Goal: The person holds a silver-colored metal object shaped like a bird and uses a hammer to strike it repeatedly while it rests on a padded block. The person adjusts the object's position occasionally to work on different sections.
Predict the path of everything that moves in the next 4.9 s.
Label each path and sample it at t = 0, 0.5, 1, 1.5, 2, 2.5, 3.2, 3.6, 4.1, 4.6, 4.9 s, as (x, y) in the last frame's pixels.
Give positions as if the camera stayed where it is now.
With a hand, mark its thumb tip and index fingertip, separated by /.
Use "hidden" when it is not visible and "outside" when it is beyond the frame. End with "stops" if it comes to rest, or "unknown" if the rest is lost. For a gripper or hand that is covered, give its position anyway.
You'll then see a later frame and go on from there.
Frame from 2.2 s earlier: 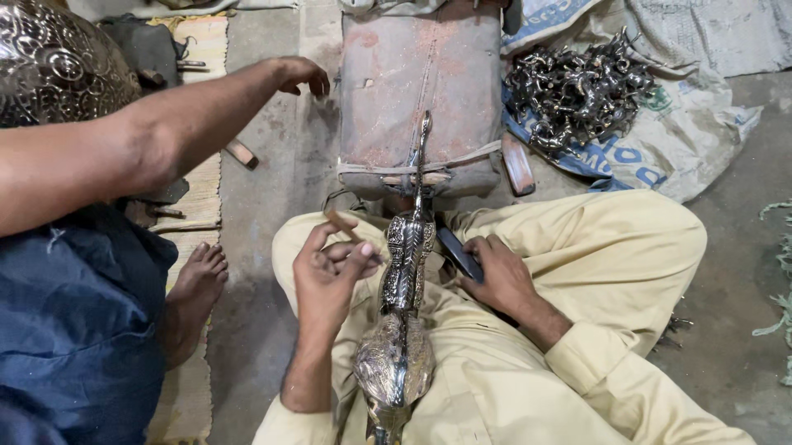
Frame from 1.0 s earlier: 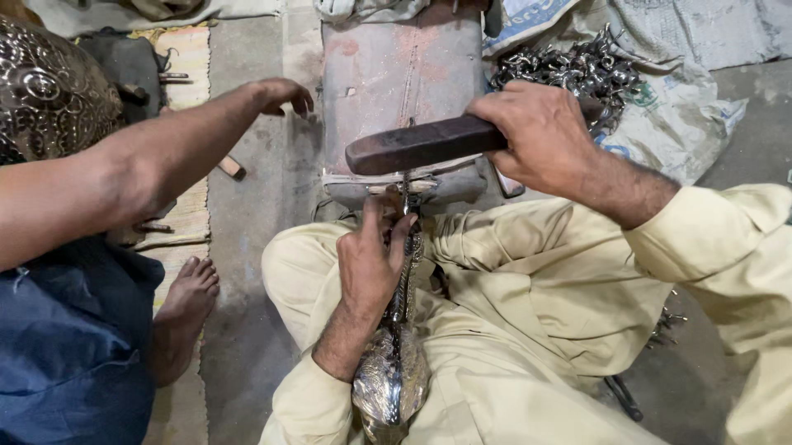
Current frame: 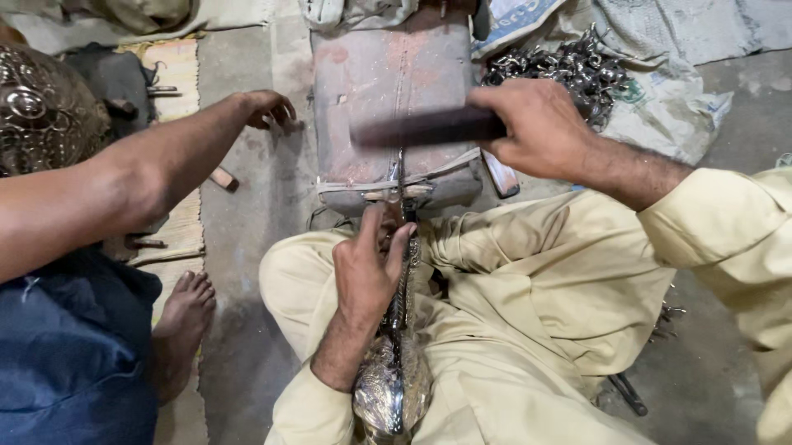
dark wooden mallet bar: (476, 124) (471, 124) (479, 131) (474, 134) (487, 138) (487, 139) (489, 146) (495, 136) (501, 150) stops
left hand: (406, 222)/(387, 200) (408, 221)/(386, 199) (406, 223)/(386, 204) (405, 228)/(386, 210) (405, 230)/(387, 206) (407, 234)/(391, 210) stops
right hand: (483, 140)/(482, 115) (485, 144)/(478, 122) (490, 143)/(479, 117) (498, 142)/(484, 128) (497, 146)/(478, 124) (500, 147)/(487, 124) (499, 154)/(488, 128) (510, 154)/(497, 134) (515, 156)/(493, 138) (496, 157)/(497, 132) (506, 156)/(498, 135)

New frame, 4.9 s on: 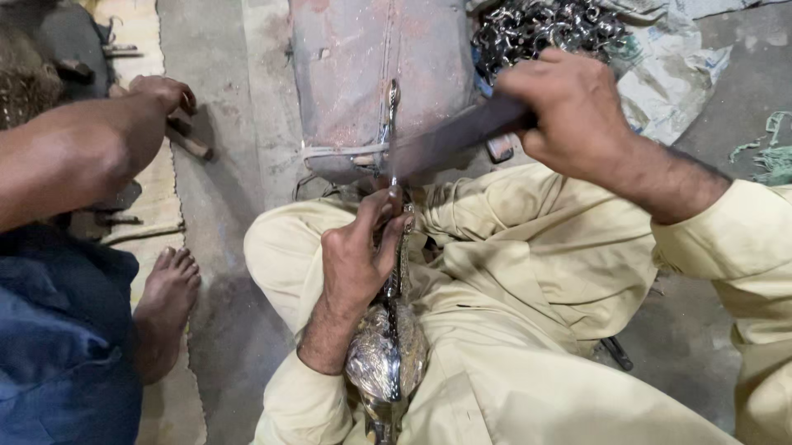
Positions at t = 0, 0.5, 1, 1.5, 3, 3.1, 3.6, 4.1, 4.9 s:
dark wooden mallet bar: (502, 115) (521, 122) (510, 112) (522, 133) (524, 156) (524, 163) (502, 191) (509, 161) (513, 158)
small engraving chisel: (395, 204) (398, 216) (400, 214) (401, 217) (400, 227) (382, 223) (381, 221) (395, 231) (404, 226)
left hand: (403, 218)/(389, 193) (405, 223)/(395, 199) (404, 224)/(393, 200) (408, 231)/(396, 202) (402, 240)/(400, 211) (391, 229)/(382, 208) (396, 230)/(383, 207) (406, 233)/(393, 211) (409, 239)/(401, 215)
right hand: (512, 125)/(504, 101) (517, 119)/(508, 110) (521, 129)/(511, 105) (522, 140)/(513, 118) (532, 169)/(518, 139) (542, 173)/(519, 143) (491, 215)/(496, 188) (514, 155)/(507, 143) (528, 171)/(514, 153)

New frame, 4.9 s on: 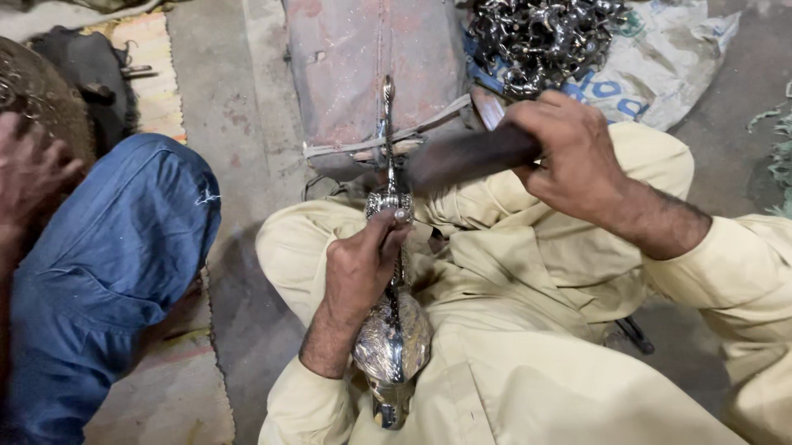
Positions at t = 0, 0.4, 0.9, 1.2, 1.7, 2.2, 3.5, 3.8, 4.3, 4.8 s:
dark wooden mallet bar: (507, 147) (505, 152) (518, 152) (512, 160) (511, 153) (517, 158) (530, 155) (511, 153) (512, 157) (503, 156)
small engraving chisel: (400, 219) (402, 226) (402, 231) (404, 231) (405, 226) (402, 225) (410, 224) (405, 235) stops
left hand: (406, 231)/(396, 209) (402, 237)/(396, 215) (404, 240)/(396, 215) (404, 241)/(400, 215) (405, 242)/(399, 216) (400, 238)/(395, 218) (407, 246)/(400, 216) stops

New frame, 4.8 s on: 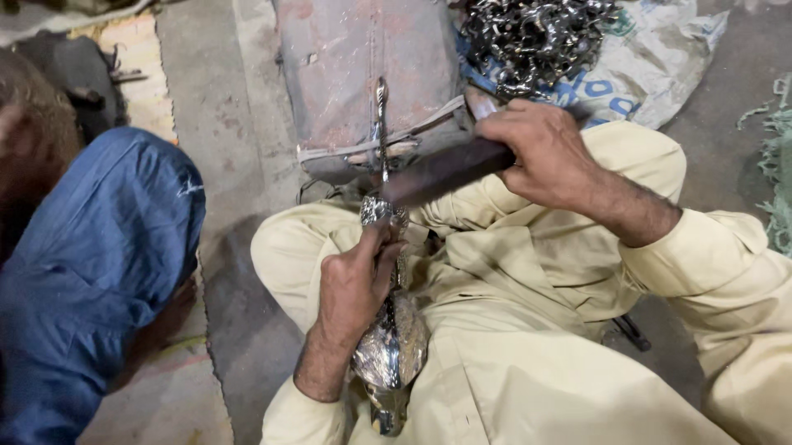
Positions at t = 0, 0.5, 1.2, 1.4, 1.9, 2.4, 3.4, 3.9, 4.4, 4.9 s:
left hand: (395, 247)/(385, 220) (396, 248)/(385, 218) (402, 250)/(388, 221) (403, 249)/(389, 224) (405, 256)/(393, 230) (402, 254)/(387, 229) (407, 256)/(391, 231) stops

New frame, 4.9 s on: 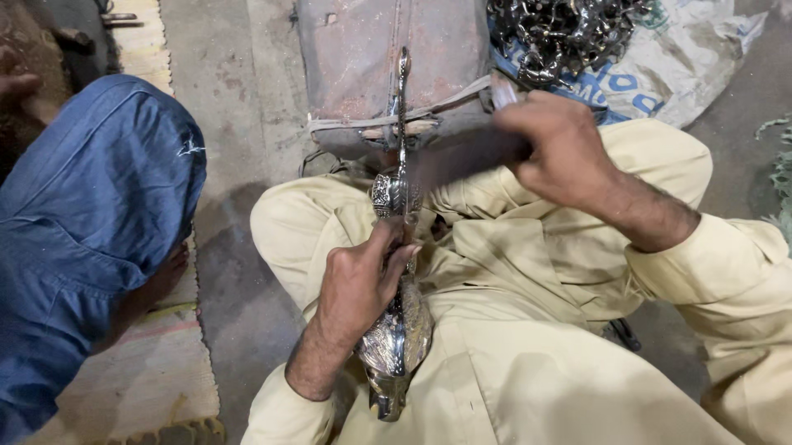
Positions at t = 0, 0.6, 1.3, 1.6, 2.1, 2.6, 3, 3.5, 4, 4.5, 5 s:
engraved silver metal animal figurine: (397, 273) (397, 270) (397, 270) (397, 274) (388, 267) (388, 267) (386, 263) (387, 261) (386, 264) (386, 271) (377, 262)
dark wooden mallet bar: (502, 147) (504, 153) (507, 155) (503, 150) (495, 168) (520, 192) (523, 190) (546, 146) (510, 182) (528, 155) (514, 183)
small engraving chisel: (407, 231) (408, 228) (408, 235) (413, 233) (334, 245) (342, 225) (396, 228) (408, 224) (408, 224) (409, 232) (402, 226)
left hand: (412, 252)/(397, 223) (415, 250)/(402, 224) (415, 253)/(403, 222) (415, 256)/(403, 223) (359, 236)/(344, 216) (362, 243)/(349, 213) (397, 251)/(400, 208) (404, 249)/(408, 206) (403, 250)/(406, 209) (402, 254)/(409, 211) (400, 256)/(408, 212)
right hand: (508, 159)/(499, 146) (510, 160)/(495, 138) (512, 161)/(501, 140) (506, 159)/(499, 139) (518, 182)/(503, 150) (507, 194)/(498, 188) (509, 195)/(498, 189) (513, 189)/(518, 162) (534, 197)/(514, 164) (531, 195)/(525, 170) (531, 195)/(519, 162)

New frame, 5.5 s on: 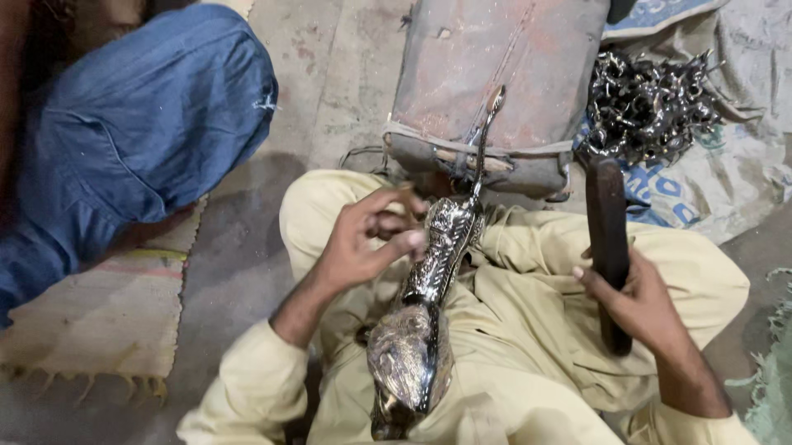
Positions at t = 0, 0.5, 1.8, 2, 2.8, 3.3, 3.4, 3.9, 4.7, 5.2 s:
engraved silver metal animal figurine: (428, 279) (431, 260) (406, 254) (403, 258) (391, 264) (392, 267) (388, 266) (388, 266) (412, 282) (405, 290)
dark wooden mallet bar: (609, 253) (480, 248) (480, 248) (480, 248) (480, 248) (480, 248) (480, 248) (494, 263) (593, 206) (572, 152)
small engraving chisel: (411, 213) (374, 260) (345, 258) (341, 255) (338, 253) (325, 219) (330, 219) (356, 190) (432, 187) (423, 209)
left hand: (413, 233)/(418, 207) (377, 268)/(386, 276) (347, 263)/(353, 278) (345, 260)/(353, 270) (339, 256)/(347, 264) (336, 226)/(338, 211) (338, 222)/(339, 207) (372, 206)/(364, 180) (450, 203)/(429, 172) (446, 212)/(426, 184)
right hand: (574, 271)/(586, 258) (463, 263)/(446, 247) (424, 249)/(402, 265) (423, 248)/(400, 265) (419, 256)/(399, 267) (431, 279)/(415, 267) (452, 274)/(443, 266) (480, 256)/(477, 239) (565, 238)/(563, 216) (546, 165)/(543, 132)

